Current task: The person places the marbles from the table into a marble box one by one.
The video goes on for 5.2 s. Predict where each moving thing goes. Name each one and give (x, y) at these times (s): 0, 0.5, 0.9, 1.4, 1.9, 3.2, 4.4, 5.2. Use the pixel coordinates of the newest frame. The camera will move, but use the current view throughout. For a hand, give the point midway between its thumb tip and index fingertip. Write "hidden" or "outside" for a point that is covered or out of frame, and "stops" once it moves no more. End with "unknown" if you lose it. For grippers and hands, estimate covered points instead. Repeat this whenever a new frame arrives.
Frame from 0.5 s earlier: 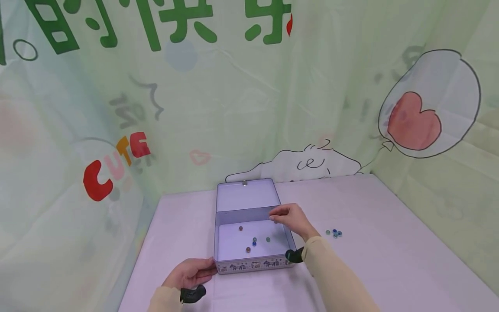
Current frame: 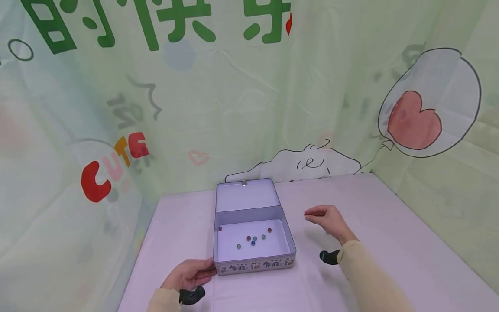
dark blue glass marble: (340, 233) (340, 233) (340, 234) (341, 232) (346, 227) (264, 238) stops
right hand: (316, 215) (351, 226) (351, 231) (351, 231) (356, 226) (280, 219) (349, 223) (345, 230)

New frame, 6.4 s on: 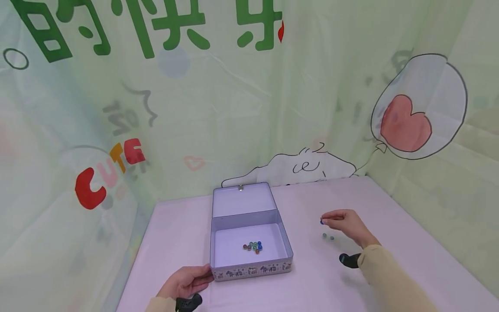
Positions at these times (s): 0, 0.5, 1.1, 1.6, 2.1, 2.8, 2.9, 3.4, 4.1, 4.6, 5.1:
blue glass marble: (322, 222) (273, 222) (245, 243) stops
teal glass marble: (331, 237) (331, 237) (331, 237) (331, 237) (331, 237) (331, 235) (330, 235) (331, 232) (301, 223) (265, 228) (264, 244)
right hand: (332, 219) (285, 219) (282, 219) (291, 217) (340, 224) (340, 236) (339, 237) (341, 233) (311, 218) (278, 223) (280, 221)

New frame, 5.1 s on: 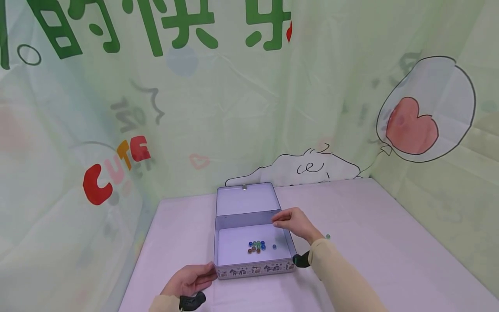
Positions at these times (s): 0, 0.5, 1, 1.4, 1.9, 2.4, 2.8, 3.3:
green glass marble: (327, 237) (327, 237) (327, 237) (328, 234) (328, 235) (331, 233) (304, 223) (273, 223)
right hand: (285, 221) (303, 218) (338, 224) (338, 233) (338, 235) (341, 231) (315, 221) (285, 221)

